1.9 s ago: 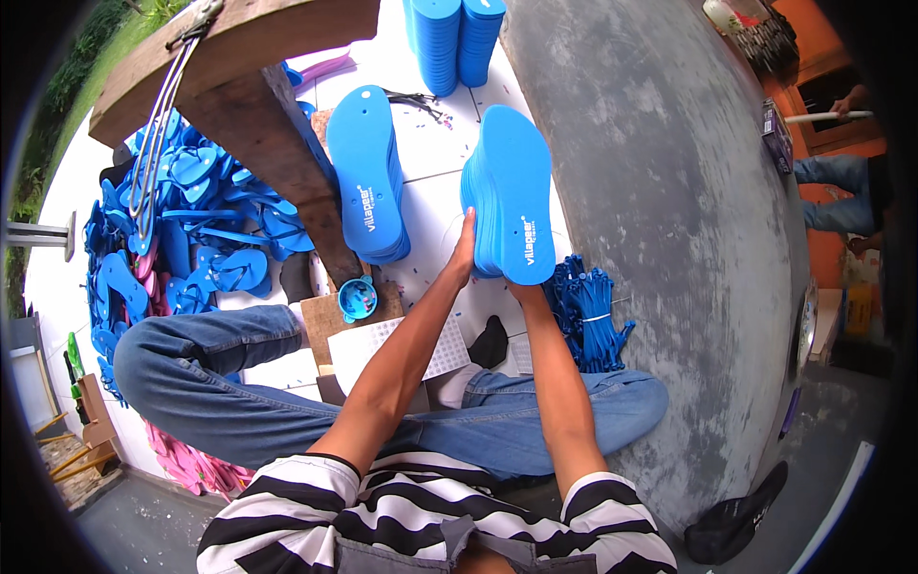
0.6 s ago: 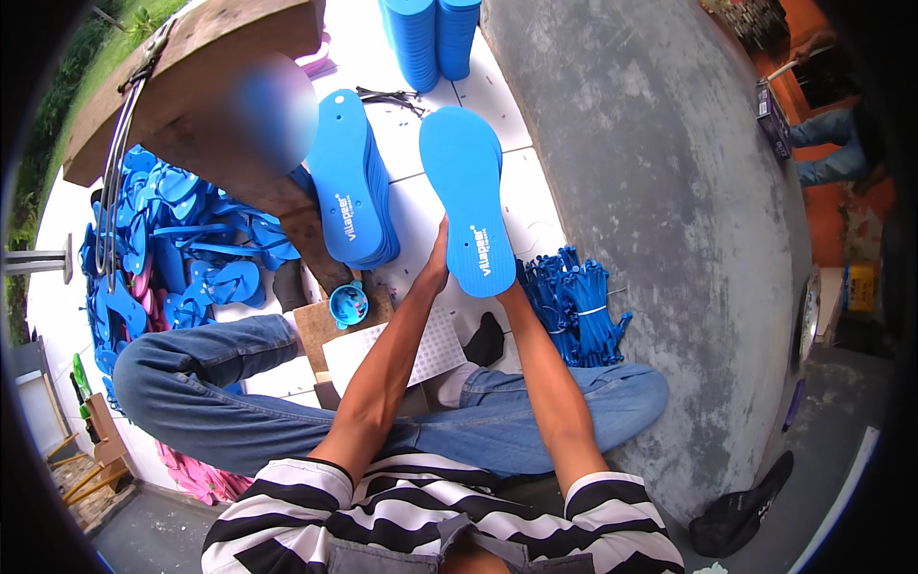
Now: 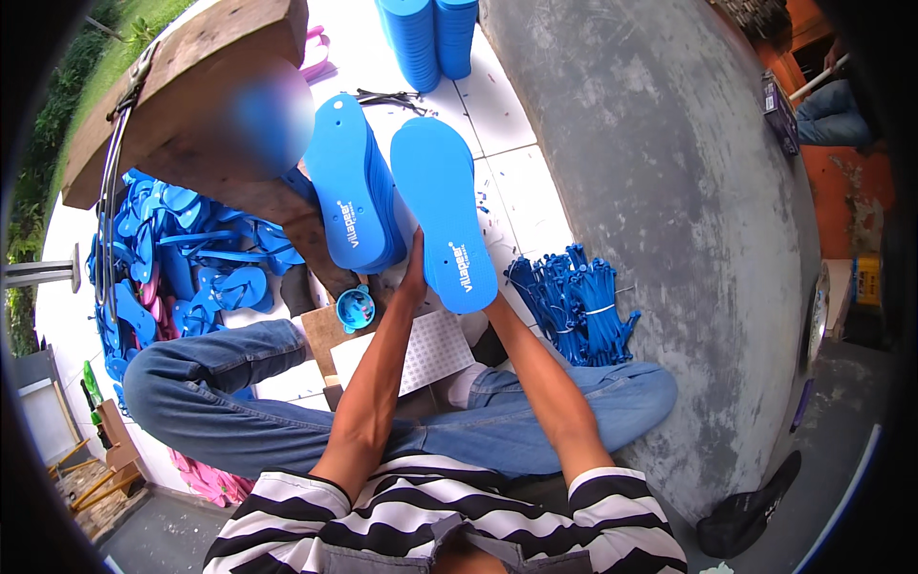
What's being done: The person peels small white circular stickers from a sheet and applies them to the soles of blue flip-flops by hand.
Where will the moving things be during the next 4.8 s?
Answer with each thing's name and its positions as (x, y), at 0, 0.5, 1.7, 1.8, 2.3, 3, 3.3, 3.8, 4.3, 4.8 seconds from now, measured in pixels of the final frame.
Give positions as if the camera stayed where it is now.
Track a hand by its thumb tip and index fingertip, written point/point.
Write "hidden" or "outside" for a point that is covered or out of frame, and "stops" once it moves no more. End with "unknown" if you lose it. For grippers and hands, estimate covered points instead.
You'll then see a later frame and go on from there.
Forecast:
stack of blue flip-flop soles: (443, 212) (479, 209) (481, 201) (477, 202) (480, 193) (484, 194) (487, 188) (507, 185) (522, 182) (517, 188)
single blue flip-flop sole: (443, 212) (481, 208) (484, 200) (480, 200) (484, 188) (487, 189) (492, 183) (511, 180) (532, 175) (530, 183)
left hand: (420, 229)/(437, 225) (447, 220)/(465, 221) (452, 212)/(462, 213) (443, 205)/(450, 195) (466, 180)/(439, 143) (458, 176)/(437, 151) (450, 211)/(458, 205) (474, 213)/(477, 208) (489, 214)/(486, 207) (488, 233)/(482, 214)

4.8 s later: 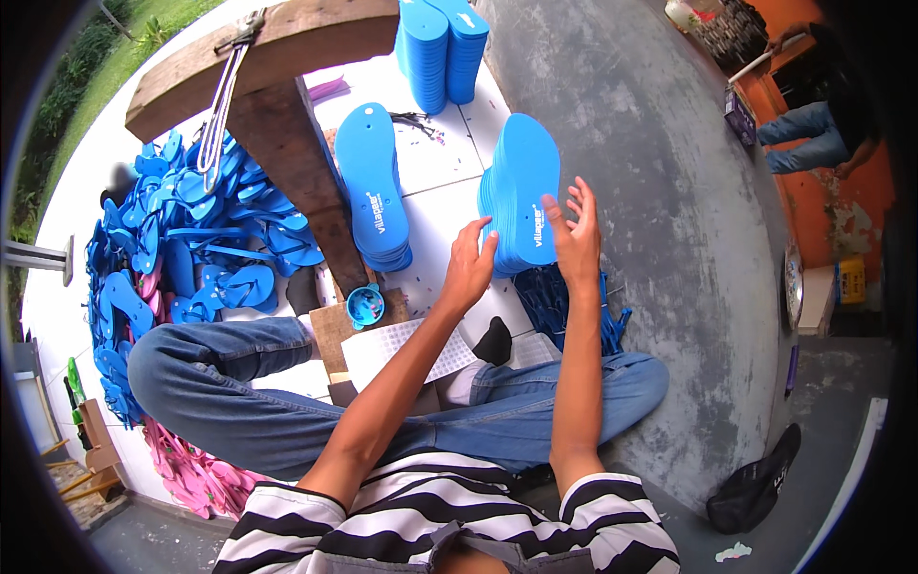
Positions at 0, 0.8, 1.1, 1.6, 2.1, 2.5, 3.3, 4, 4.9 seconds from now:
stack of blue flip-flop soles: (518, 197) (515, 194) (515, 196) (514, 193) (524, 198) (526, 195) (513, 216) (506, 219) (509, 243)
single blue flip-flop sole: (531, 189) (527, 182) (528, 185) (528, 183) (543, 188) (543, 184) (520, 213) (512, 216) (514, 244)
left hand: (493, 235)/(485, 221) (432, 360)/(433, 321) (423, 367)/(430, 324) (405, 380)/(422, 348) (419, 395)/(419, 366) (465, 264)/(467, 262) (468, 265)/(476, 269) (465, 240)/(473, 242) (473, 261)/(479, 257)
right hand: (548, 199)/(579, 181) (505, 221)/(566, 186) (505, 215)/(572, 187) (509, 215)/(570, 200) (580, 206)/(562, 211) (535, 238)/(532, 219) (497, 302)/(504, 265) (509, 278)/(511, 269) (499, 290)/(493, 293)

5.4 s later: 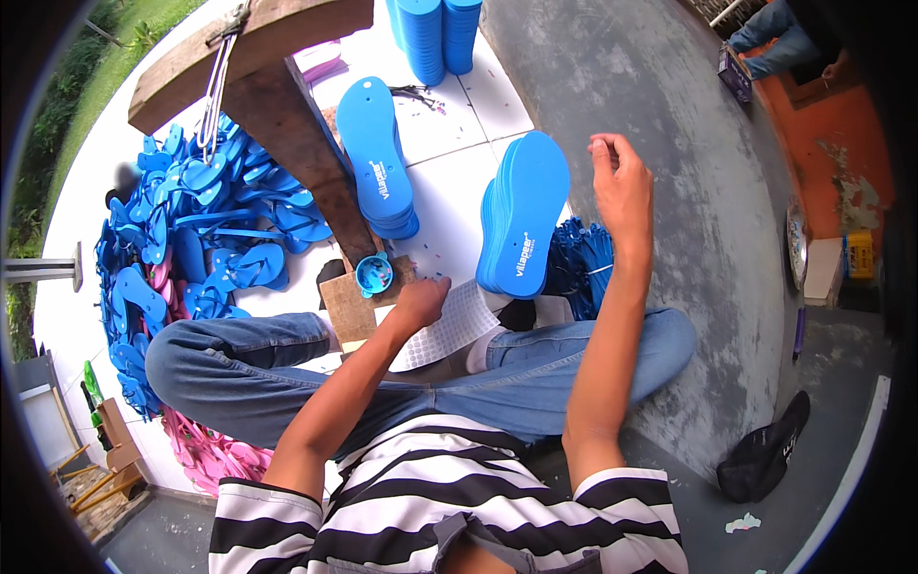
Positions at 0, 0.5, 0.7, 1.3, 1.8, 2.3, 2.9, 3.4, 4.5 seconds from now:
sheet of round white stickers: (438, 324) (407, 263) (478, 233) (492, 194) (510, 174) (514, 126) (505, 129) (488, 130) (460, 134)
left hand: (437, 305)/(440, 291) (389, 259)/(383, 223) (399, 220)/(381, 162) (410, 168)/(394, 127) (465, 176)/(458, 167) (458, 160)/(446, 155) (465, 170)/(449, 163) (453, 167)/(441, 162) (428, 179)/(418, 181)
right hand: (599, 144)/(596, 145) (448, 243)/(446, 222) (509, 197)/(500, 181) (527, 169)/(524, 162) (544, 140)/(540, 133) (482, 180)/(492, 165) (479, 177)/(487, 166) (464, 184)/(471, 175) (452, 203)/(453, 168)

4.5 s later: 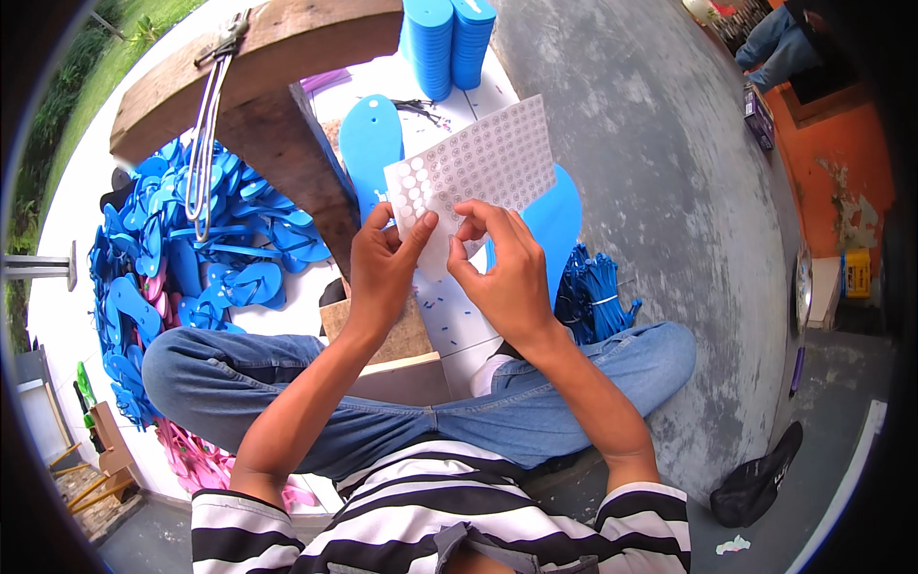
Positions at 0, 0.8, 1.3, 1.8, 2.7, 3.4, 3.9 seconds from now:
sheet of round white stickers: (470, 169) (451, 174) (434, 175) (429, 174) (413, 173) (567, 164) (586, 289)
left hand: (434, 216)/(422, 216) (412, 219)/(400, 221) (402, 219)/(388, 225) (425, 241)/(407, 208) (411, 233)/(392, 203) (564, 249)/(555, 226) (578, 312)/(571, 301)
right hand: (460, 243)/(463, 207) (449, 249)/(460, 198) (439, 258)/(456, 196) (442, 257)/(444, 193) (434, 267)/(412, 227) (480, 285)/(533, 220) (608, 172)/(598, 169)

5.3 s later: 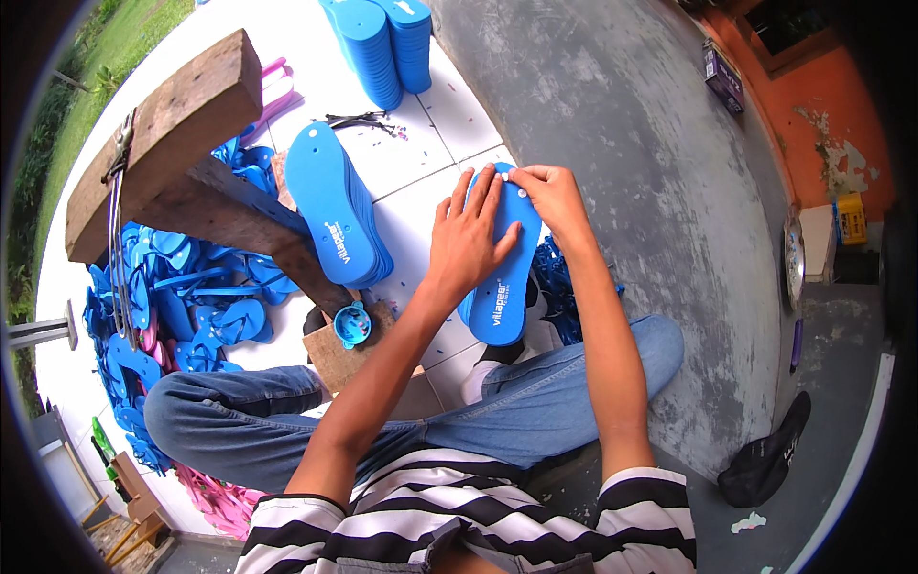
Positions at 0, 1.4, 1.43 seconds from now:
single blue flip-flop sole: (506, 255) (432, 199) (430, 202)
small round white sticker: (505, 177) (418, 130) (414, 135)
left hand: (513, 226)/(497, 175) (458, 166)/(433, 129) (454, 171)/(431, 135)
right hand: (513, 171)/(510, 179) (616, 163)/(615, 162) (617, 164)/(616, 162)

